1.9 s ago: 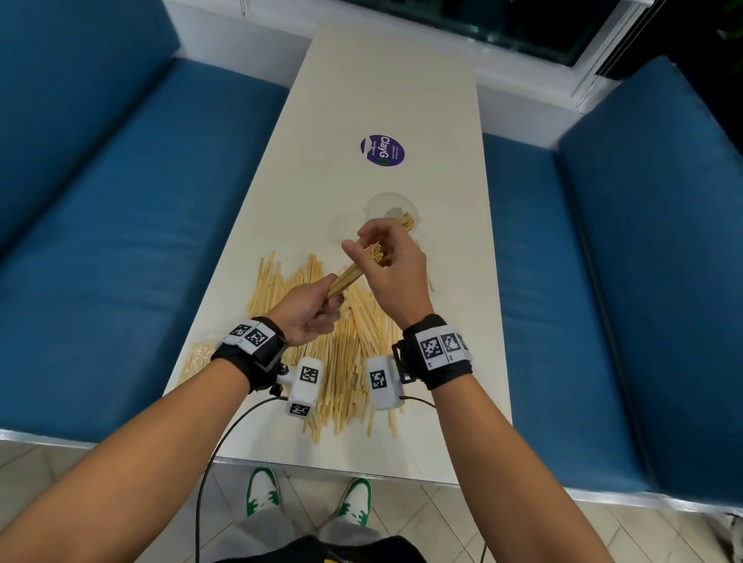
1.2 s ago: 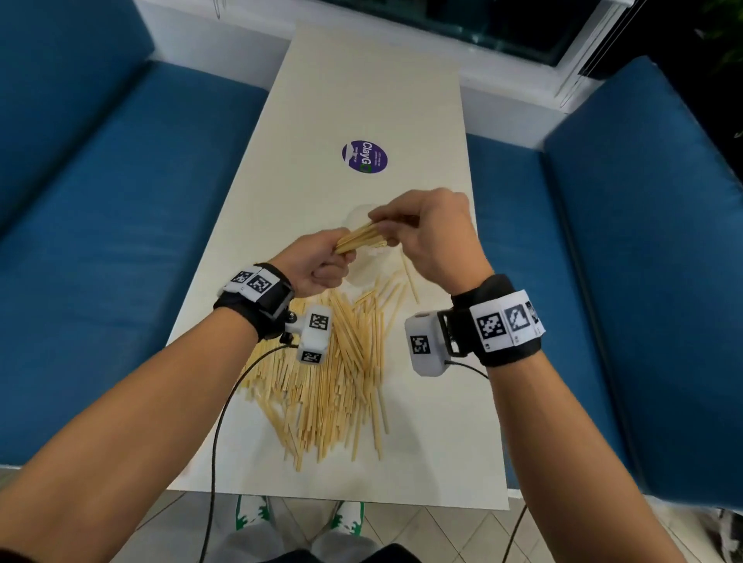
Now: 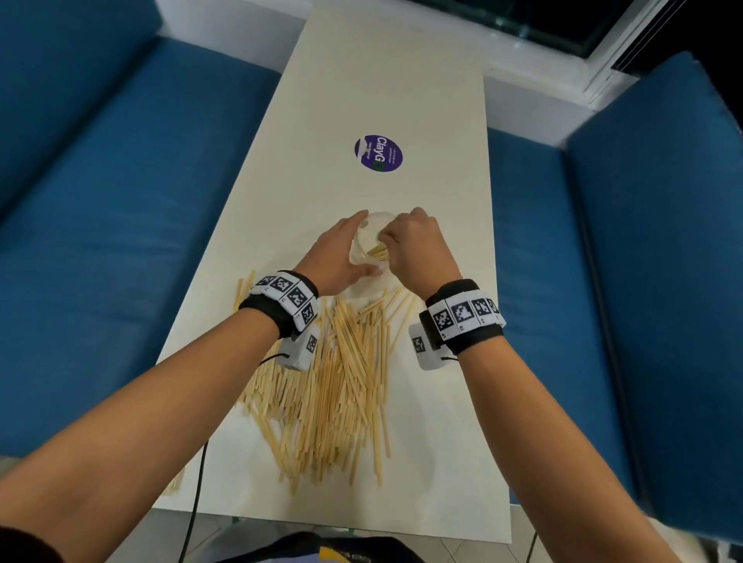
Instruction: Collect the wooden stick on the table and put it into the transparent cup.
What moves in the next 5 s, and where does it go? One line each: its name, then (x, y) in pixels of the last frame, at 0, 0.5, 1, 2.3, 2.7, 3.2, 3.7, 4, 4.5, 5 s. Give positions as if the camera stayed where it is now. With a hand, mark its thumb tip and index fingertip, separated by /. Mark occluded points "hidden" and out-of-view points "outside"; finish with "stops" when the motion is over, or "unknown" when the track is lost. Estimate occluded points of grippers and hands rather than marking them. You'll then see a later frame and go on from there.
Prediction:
single wooden stick: hidden hidden hidden (494, 391) (446, 378) hidden hidden hidden hidden hidden
left hand: (381, 269)/(363, 213) (345, 306)/(341, 286) (379, 380)/(370, 337) (351, 372)/(349, 355) (348, 374)/(348, 354) (345, 370)/(345, 350) (341, 356)/(346, 340) (324, 345)/(333, 336) (330, 349)/(338, 336) (324, 356)/(340, 338)
right hand: (398, 246)/(393, 261) (424, 290)/(452, 297) (413, 297)/(419, 301) (437, 369)/(430, 358) (464, 393)/(456, 376) (414, 335)/(422, 327) (341, 333)/(368, 339) (343, 324)/(375, 321) (356, 332)/(372, 323) (352, 338)/(365, 330)

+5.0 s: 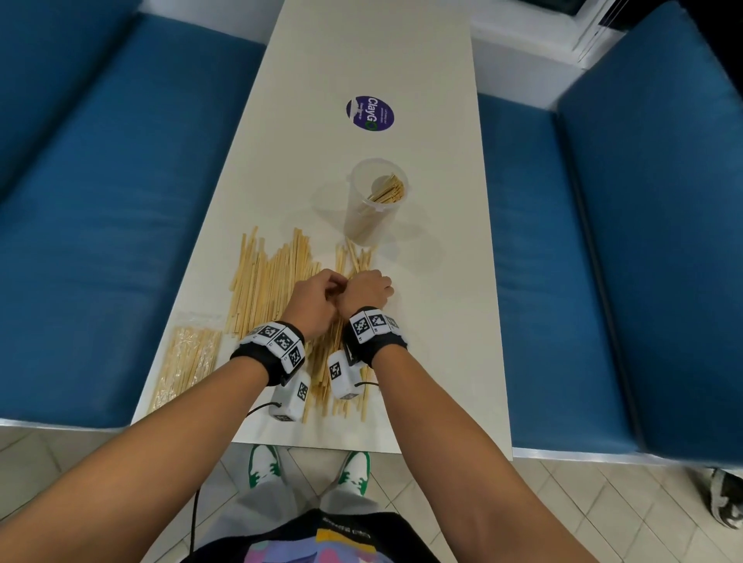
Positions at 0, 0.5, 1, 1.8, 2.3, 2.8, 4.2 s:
bundle of wooden sticks: (355, 265) (390, 273) (394, 285) (391, 294) (398, 289) (394, 279) (402, 243)
left hand: (329, 301)/(344, 284) (357, 292)/(358, 284) (397, 304)/(386, 298) (394, 302)/(381, 290) (389, 239)/(390, 239) (361, 260)/(368, 262) (373, 300)/(383, 301)
right hand: (355, 287)/(367, 280) (389, 281)/(397, 283) (395, 283)/(391, 278) (400, 270)/(399, 269) (398, 268)/(395, 271) (387, 279)/(378, 286) (406, 223)/(399, 226)

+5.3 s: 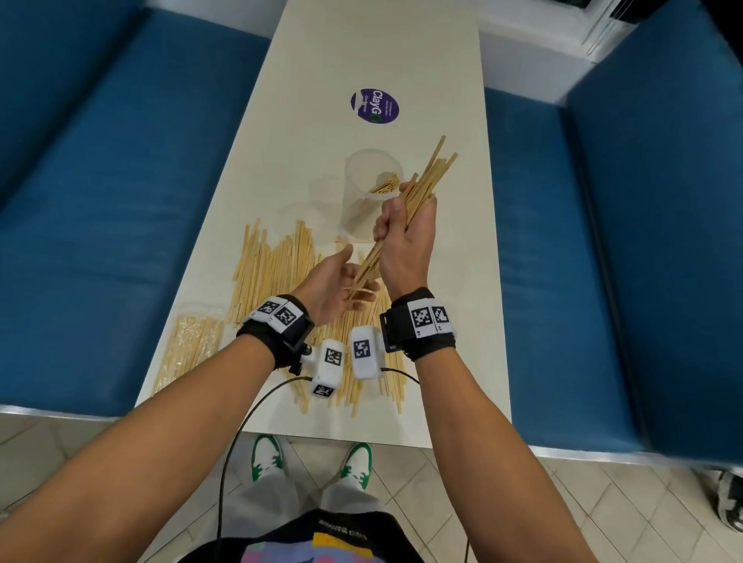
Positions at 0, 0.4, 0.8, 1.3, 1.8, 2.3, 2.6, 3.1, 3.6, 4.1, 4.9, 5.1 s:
bundle of wooden sticks: (403, 217) (386, 211) (395, 214) (392, 222) (386, 225) (377, 234) (378, 226) (379, 233) (353, 239) (394, 135) (365, 183) hidden
left hand: (354, 246)/(375, 278) (361, 271)/(378, 275) (361, 267)/(382, 270) (358, 256)/(380, 255) (364, 252)/(379, 248) (356, 250)/(381, 245) (356, 234)/(384, 231) (360, 237)/(374, 234) (342, 229)/(342, 238) (326, 145)/(342, 155) (370, 202)/(350, 151) (369, 200)/(351, 150)
right hand: (400, 202)/(397, 195) (373, 198)/(369, 193) (370, 177)/(371, 204) (375, 175)/(371, 206) (368, 180)/(367, 202) (350, 196)/(354, 238) (345, 206)/(350, 225) (336, 210)/(357, 218) (355, 226)/(356, 226) (415, 124)/(410, 119) (376, 164)/(377, 189) (374, 188)/(370, 184)

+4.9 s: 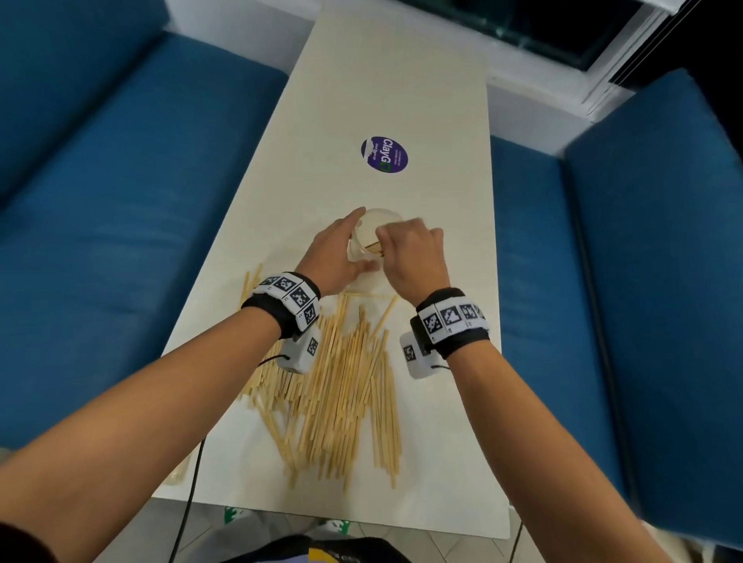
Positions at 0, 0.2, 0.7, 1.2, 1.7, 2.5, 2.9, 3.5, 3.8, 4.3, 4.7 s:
bundle of wooden sticks: hidden hidden hidden hidden (340, 389) (387, 345) (341, 315) (384, 283) (404, 273) (403, 278) (401, 282)
left hand: (377, 263)/(360, 209) (376, 261)/(361, 209) (348, 290)/(335, 250) (355, 383)/(355, 369) (332, 371)/(337, 365) (351, 314)/(353, 310) (325, 286)/(341, 285) (309, 282)/(336, 295) (366, 303)/(380, 334) (360, 298)/(380, 326) (358, 301)/(365, 306)
right hand: (387, 230)/(385, 252) (384, 253)/(378, 245) (420, 297)/(415, 279) (377, 410)/(392, 393) (346, 365)/(373, 367) (380, 351)/(376, 343) (336, 332)/(337, 322) (357, 258)/(363, 296) (392, 237)/(391, 279) (395, 239)/(389, 293) (385, 246)/(372, 300)

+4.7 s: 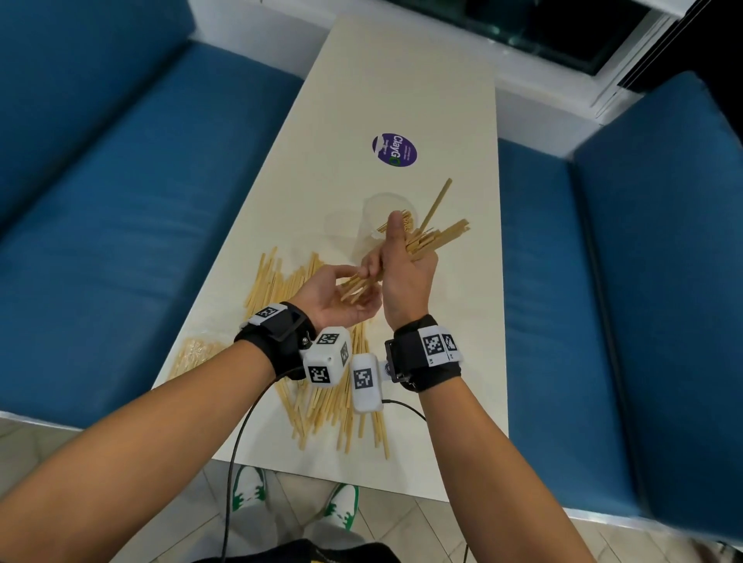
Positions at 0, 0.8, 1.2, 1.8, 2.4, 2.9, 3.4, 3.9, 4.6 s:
bundle of wooden sticks: (406, 253) (394, 253) (393, 249) (388, 259) (381, 270) (376, 277) (370, 286) (368, 266) (368, 252)
left hand: (367, 275)/(373, 278) (364, 268)/(389, 270) (370, 256)/(398, 257) (370, 270)/(381, 257) (365, 267)/(367, 281) (357, 277)/(362, 289) (372, 285)/(376, 300) (357, 273)/(366, 276) (357, 257)/(356, 271)
right hand: (392, 216)/(379, 264) (359, 227)/(360, 265) (357, 230)/(357, 246) (339, 246)/(355, 251) (432, 213)/(409, 223) (377, 255)/(384, 252) (400, 276)/(390, 238) (387, 252)/(380, 236) (389, 242)/(381, 237)

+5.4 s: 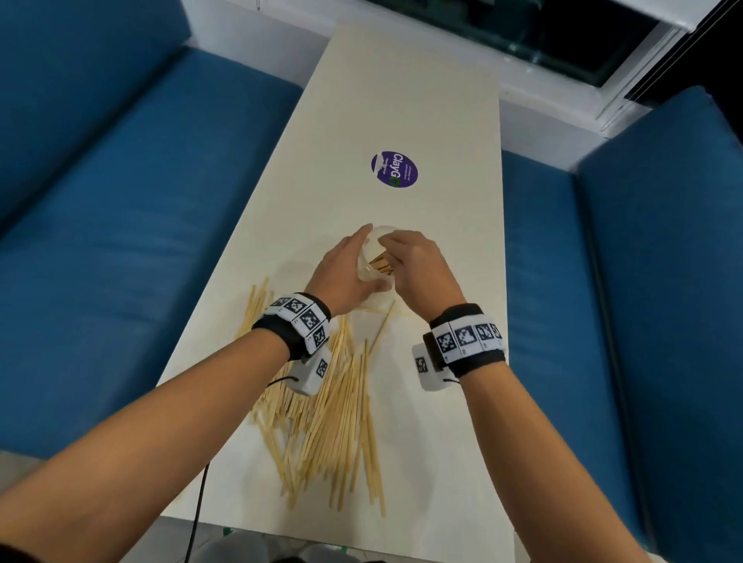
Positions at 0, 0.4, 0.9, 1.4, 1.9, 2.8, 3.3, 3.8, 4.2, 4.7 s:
bundle of wooden sticks: hidden hidden hidden hidden (332, 394) (355, 362) (357, 361) (330, 342) (323, 338) (302, 333)
left hand: (390, 281)/(368, 225) (379, 279)/(369, 228) (377, 299)/(344, 229) (346, 418)/(341, 391) (315, 395)/(321, 390) (314, 361)/(324, 360) (333, 304)/(350, 311) (310, 287)/(322, 307) (294, 316)/(296, 303) (260, 321)/(275, 304)
right hand: (394, 259)/(386, 257) (383, 273)/(386, 253) (411, 306)/(405, 290) (357, 429)/(372, 405) (327, 398)/(360, 394) (350, 413)/(367, 393) (346, 377)/(359, 378) (334, 367)/(339, 339) (339, 353)/(338, 340) (307, 343)/(324, 343)

